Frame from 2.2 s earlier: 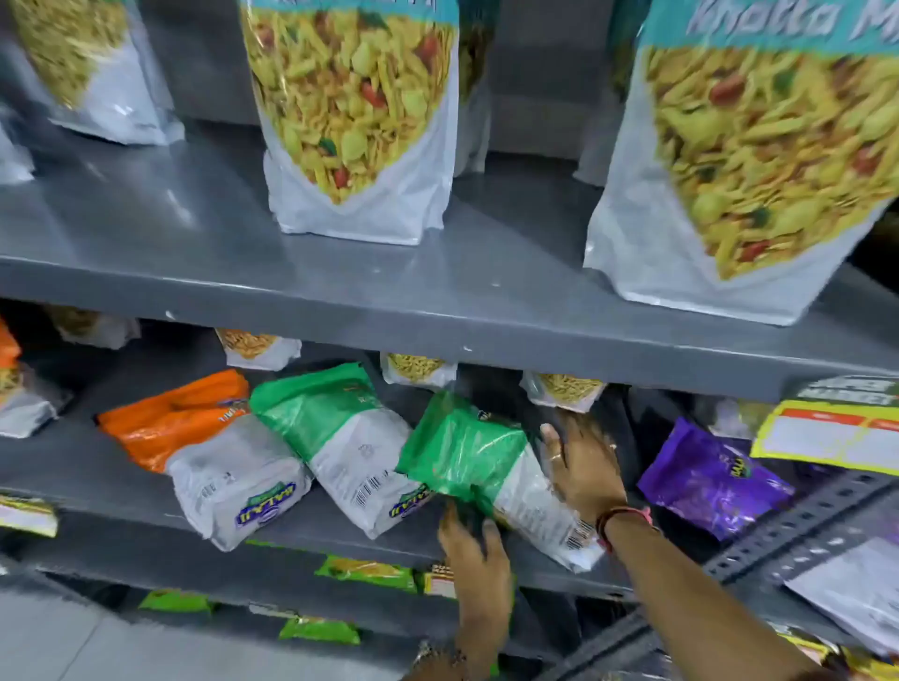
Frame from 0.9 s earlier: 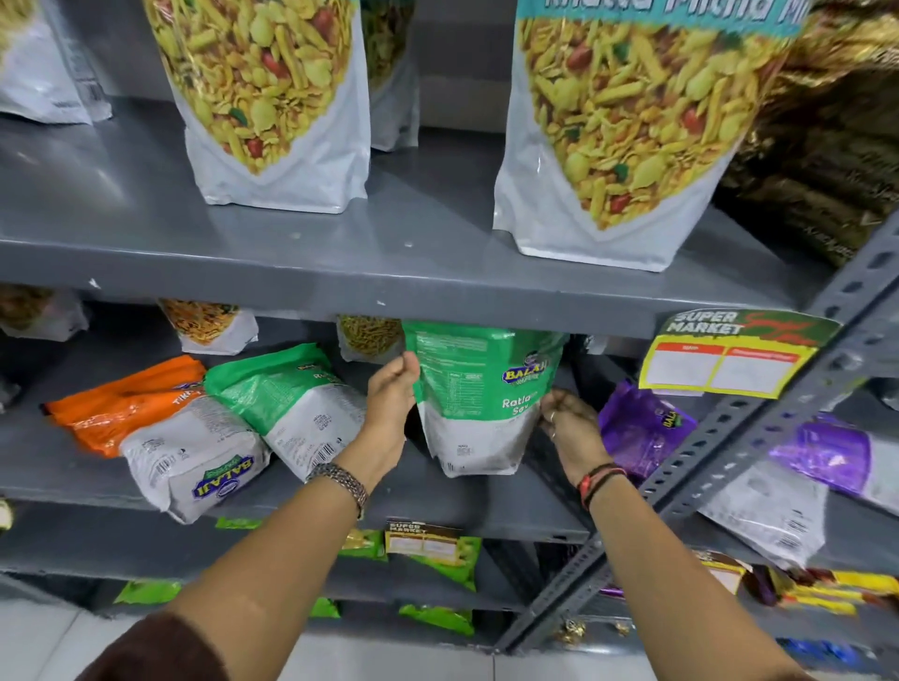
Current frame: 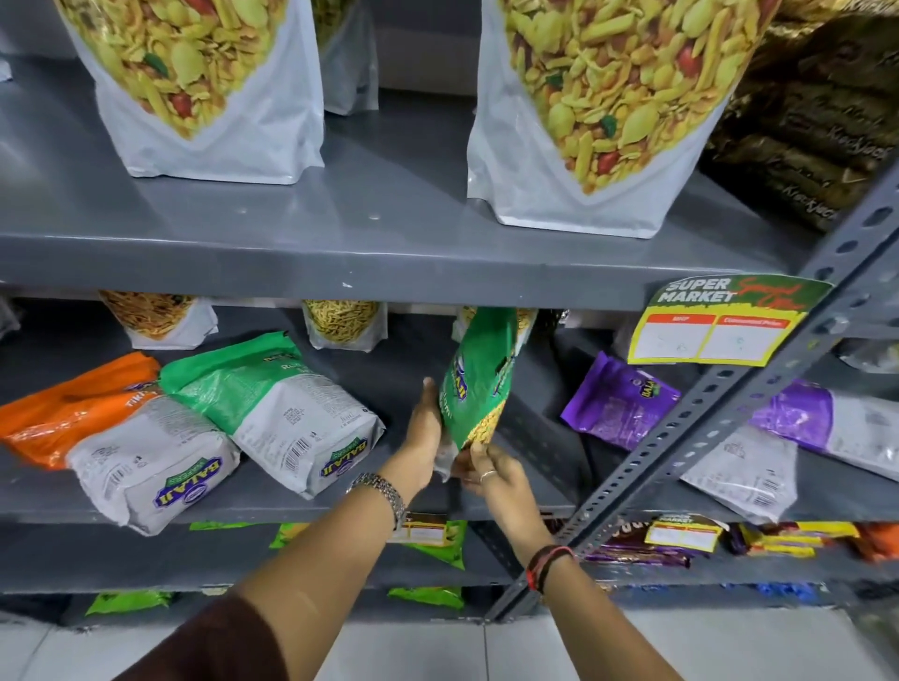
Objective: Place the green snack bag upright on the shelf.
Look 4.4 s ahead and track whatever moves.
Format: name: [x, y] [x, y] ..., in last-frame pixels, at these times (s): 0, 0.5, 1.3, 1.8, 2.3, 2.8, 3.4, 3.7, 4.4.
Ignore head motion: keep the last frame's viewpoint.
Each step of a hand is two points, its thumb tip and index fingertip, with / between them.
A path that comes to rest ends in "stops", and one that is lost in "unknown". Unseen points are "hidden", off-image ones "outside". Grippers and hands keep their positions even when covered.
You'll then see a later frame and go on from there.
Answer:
green Balaji Ratlami Sev snack bag: [274, 410] [274, 410] [274, 410] [274, 410] [274, 406] [261, 377] [294, 384] [297, 397] [291, 389]
left hand: [432, 378]/[474, 397] [447, 466]/[433, 453] [411, 461]/[417, 458] [248, 456]/[265, 462] [244, 415]/[270, 426] [216, 374]/[218, 392] [238, 407]/[281, 417] [250, 379]/[297, 394] [263, 437]/[292, 439]
right hand: [472, 447]/[455, 462] [534, 370]/[513, 380] [476, 464]/[472, 460] [350, 391]/[356, 392] [338, 392]/[345, 401] [344, 383]/[333, 376] [361, 394]/[357, 414] [329, 441]/[315, 458] [346, 349]/[331, 370]

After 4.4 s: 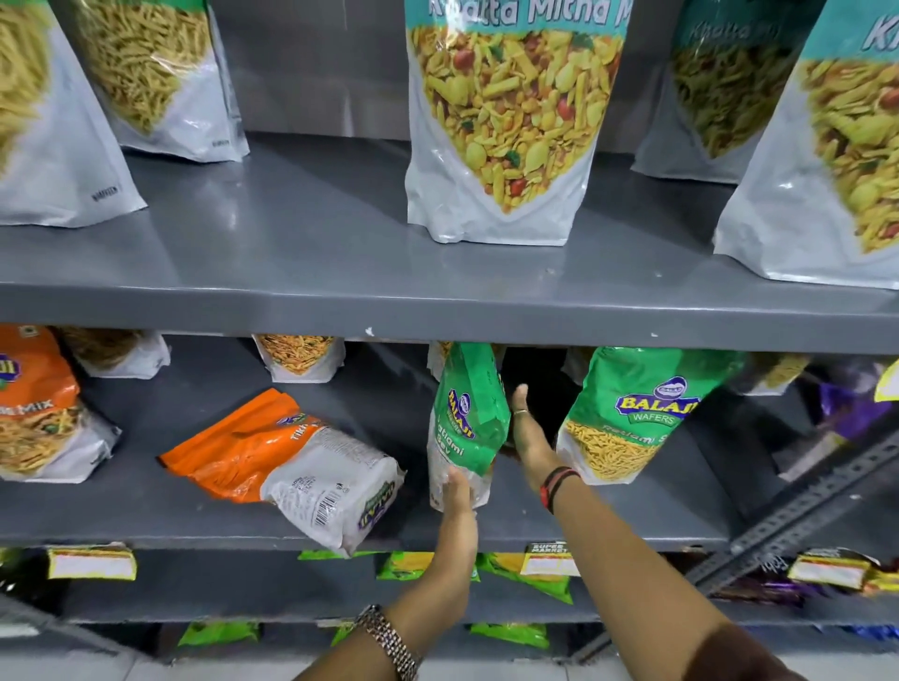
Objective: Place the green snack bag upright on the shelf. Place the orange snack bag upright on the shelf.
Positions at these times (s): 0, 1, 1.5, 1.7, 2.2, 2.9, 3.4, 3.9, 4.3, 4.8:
green Balaji Ratlami Sev snack bag: [469, 421] [485, 407] stops
orange Balaji Tikha Mitha Mix snack bag: [288, 468] [288, 468] [298, 466] [295, 464] [227, 428] [266, 410] [276, 422] [262, 419] [297, 406] [304, 397]
left hand: [457, 468]/[460, 469] [334, 441]/[332, 421] [232, 469]/[249, 486] [225, 482]/[238, 478] [136, 398]/[125, 403] [213, 430]/[243, 444] [233, 406]/[280, 429] [227, 462]/[242, 457] [217, 411]/[275, 419] [110, 484]/[123, 467]
right hand: [516, 383]/[485, 403] [430, 478]/[409, 468] [335, 409]/[349, 419] [341, 426]/[351, 428] [336, 422]/[310, 411] [330, 423]/[307, 445] [311, 452]/[285, 477] [326, 369]/[284, 391] [360, 414]/[362, 413] [287, 494]/[277, 486]

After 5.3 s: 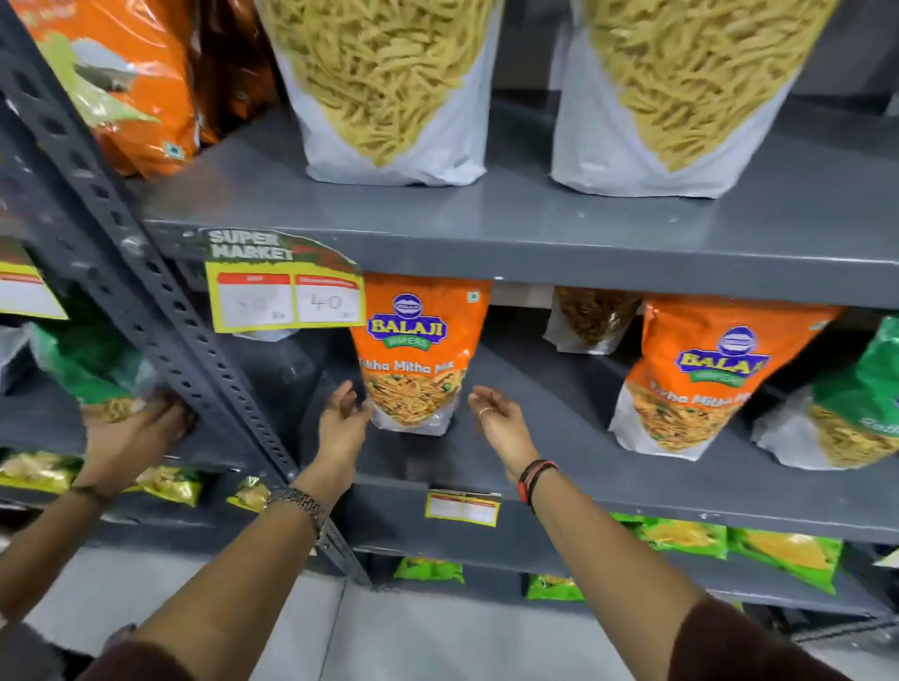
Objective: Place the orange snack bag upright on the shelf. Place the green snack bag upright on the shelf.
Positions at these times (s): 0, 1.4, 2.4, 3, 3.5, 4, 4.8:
green Balaji Ratlami Sev snack bag: [843, 410] [843, 410] [843, 410] [843, 410] [862, 386] [880, 391] outside
orange Balaji Tikha Mitha Mix snack bag: [702, 374] [702, 374] [623, 364] [599, 365] stops
left hand: [371, 403]/[352, 385] [524, 431]/[529, 420] [588, 422]/[572, 391] [689, 459]/[674, 448] [834, 447]/[798, 413] [815, 424]/[781, 390] [782, 412]/[774, 407]
right hand: [474, 402]/[469, 393] [703, 443]/[711, 442] [673, 400]/[647, 390] outside/[893, 464] outside/[885, 405] outside outside

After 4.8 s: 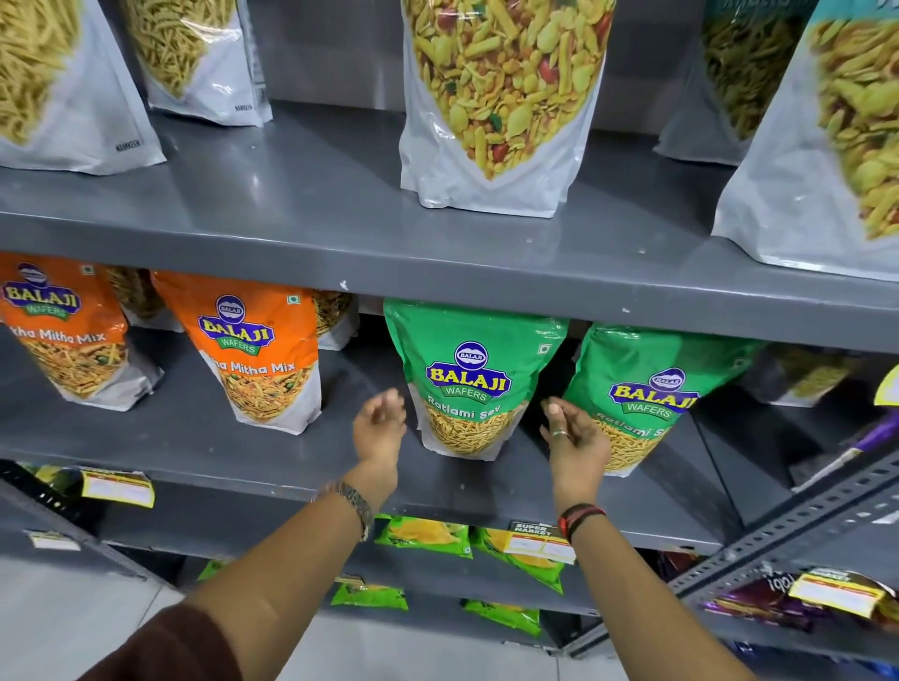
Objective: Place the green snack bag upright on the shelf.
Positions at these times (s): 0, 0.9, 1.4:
green Balaji Ratlami Sev snack bag: [646, 397] [623, 400] [667, 409]
left hand: [398, 397]/[399, 393] [571, 401]/[550, 398] [607, 407]/[593, 401]
right hand: [552, 407]/[548, 402] [678, 416]/[671, 411] [726, 422]/[714, 416]

